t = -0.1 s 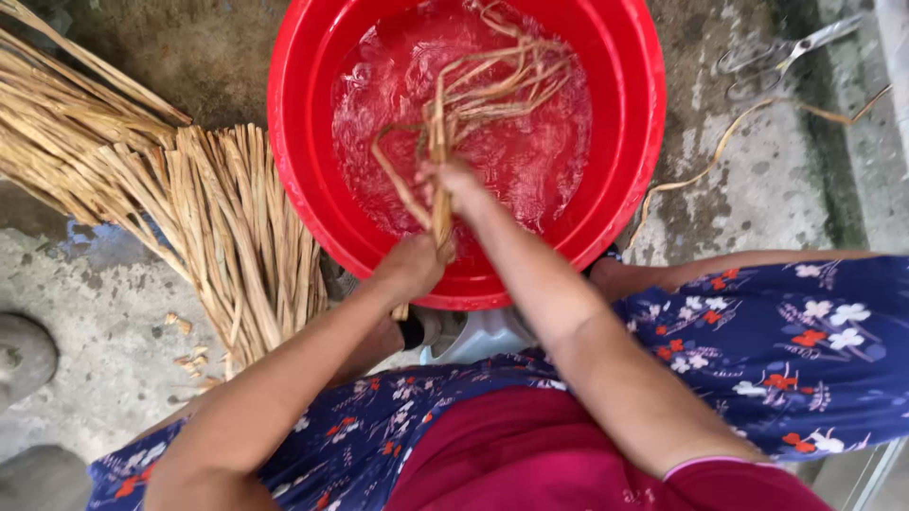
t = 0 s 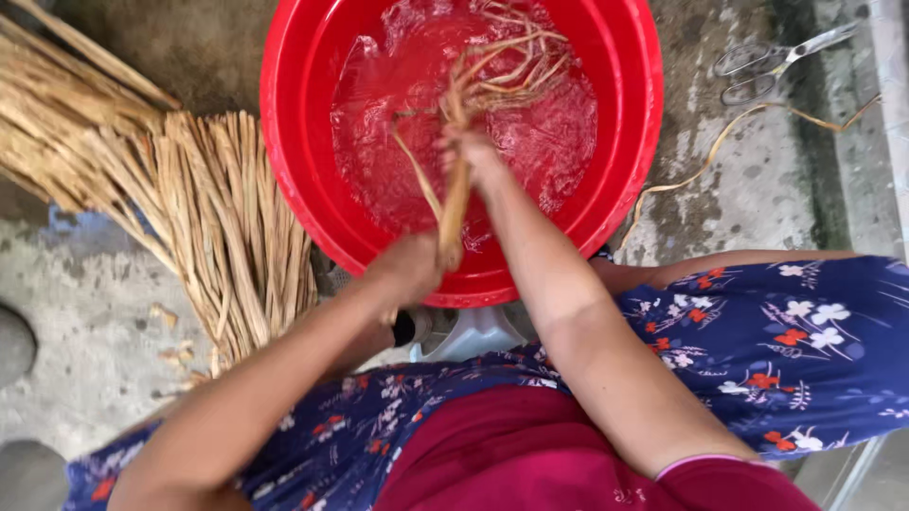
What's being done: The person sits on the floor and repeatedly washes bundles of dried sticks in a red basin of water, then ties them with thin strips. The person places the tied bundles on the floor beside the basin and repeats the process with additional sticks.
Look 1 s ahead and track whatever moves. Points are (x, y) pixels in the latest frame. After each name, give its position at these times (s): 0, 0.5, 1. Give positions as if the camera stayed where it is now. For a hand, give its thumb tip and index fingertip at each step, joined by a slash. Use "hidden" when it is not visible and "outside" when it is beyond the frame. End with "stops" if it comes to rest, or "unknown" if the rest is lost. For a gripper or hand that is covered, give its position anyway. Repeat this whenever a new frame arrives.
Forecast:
small bundle of wet tan stalks: (462, 111) (439, 73) (472, 87)
left hand: (448, 256)/(445, 256) (397, 161)/(390, 138) (437, 195)/(439, 209)
right hand: (457, 137)/(454, 123) (490, 140)/(482, 140) (439, 156)/(463, 145)

